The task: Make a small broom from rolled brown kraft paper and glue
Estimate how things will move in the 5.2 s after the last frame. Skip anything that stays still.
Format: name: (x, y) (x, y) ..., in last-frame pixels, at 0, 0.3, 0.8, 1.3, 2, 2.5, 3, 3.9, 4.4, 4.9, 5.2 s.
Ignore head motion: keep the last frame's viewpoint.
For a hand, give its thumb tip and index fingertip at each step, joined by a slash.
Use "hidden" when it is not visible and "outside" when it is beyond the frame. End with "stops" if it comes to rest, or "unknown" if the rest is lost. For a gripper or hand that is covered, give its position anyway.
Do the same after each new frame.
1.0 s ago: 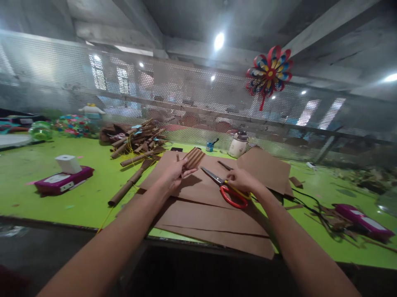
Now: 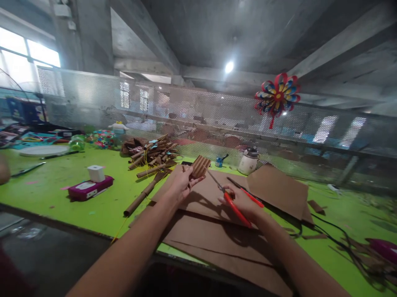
brown paper tube broom head: (199, 167) (203, 169) (204, 169) (204, 169) (203, 169) (203, 169) (207, 171) (204, 175) (201, 176) (203, 176) (205, 177)
left hand: (193, 168)/(196, 168) (197, 170)/(200, 169) (197, 170)/(201, 169) (197, 170)/(201, 170) (197, 170)/(200, 169) (197, 171)/(201, 170) (202, 173)/(207, 174) (200, 170)/(200, 174) stops
right hand: (223, 201)/(222, 191) (217, 200)/(218, 192) (217, 198)/(218, 192) (218, 197)/(218, 191) (219, 198)/(217, 195) (216, 195)/(216, 198) (220, 193)/(218, 197) (219, 200)/(218, 198) (216, 201)/(216, 198) (215, 197)/(215, 204) (215, 197)/(216, 205)

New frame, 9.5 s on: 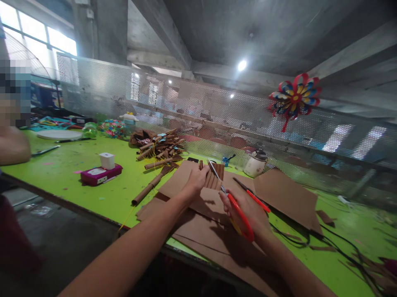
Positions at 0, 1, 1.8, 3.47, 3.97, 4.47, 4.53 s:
brown paper tube broom head: (215, 177) hidden (218, 197) (226, 201) stops
red and yellow handled scissors: hidden (231, 194) (254, 211) stops

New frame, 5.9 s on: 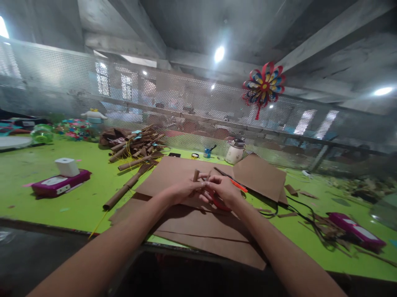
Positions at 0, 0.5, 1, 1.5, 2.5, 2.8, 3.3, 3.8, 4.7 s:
brown paper tube broom head: (200, 183) (200, 184) (197, 181) (201, 184) (201, 185) (199, 184) (204, 176) (204, 178) (198, 182)
left hand: (209, 184)/(214, 179) (209, 184)/(206, 189) (208, 182)/(206, 187) (209, 182)/(207, 189) (206, 181)/(203, 188) (204, 186)/(201, 188) (205, 183)/(203, 185) (205, 186)/(203, 189) (205, 178)/(210, 172)
right hand: (205, 184)/(208, 187) (206, 180)/(207, 183) (226, 165)/(227, 171) (210, 176)/(211, 180) (207, 179)/(208, 182) (205, 184)/(202, 188) (210, 182)/(205, 173) (212, 174)/(210, 177) (203, 185)/(202, 178)

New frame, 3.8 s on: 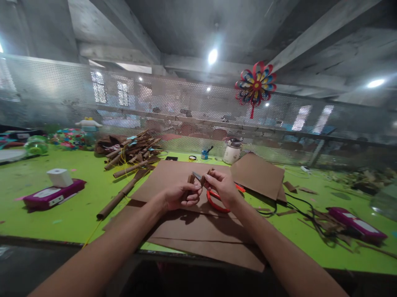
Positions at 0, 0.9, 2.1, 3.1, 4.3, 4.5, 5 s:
left hand: (200, 189)/(198, 192) (200, 181)/(205, 174) (201, 183)/(198, 184) (195, 177)/(189, 182) (192, 174)/(188, 178) (195, 177)/(192, 180) (199, 182)/(201, 181)
right hand: (207, 177)/(204, 180) (198, 188)/(197, 181) (199, 191)/(198, 189) (200, 188)/(205, 190) (200, 186)/(198, 187) (206, 180)/(205, 183) (208, 176)/(210, 181)

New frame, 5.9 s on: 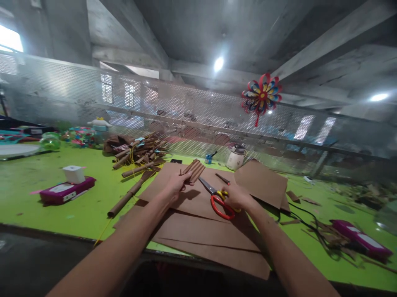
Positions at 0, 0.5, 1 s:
brown paper tube broom head: (194, 172) (188, 165) (192, 164)
red and yellow handled scissors: (219, 200) (214, 194) (210, 191)
left hand: (194, 173)/(194, 175) (187, 168)/(188, 169) (192, 168)/(193, 170)
right hand: (225, 201)/(223, 194) (216, 198)/(215, 191) (206, 193)/(207, 187)

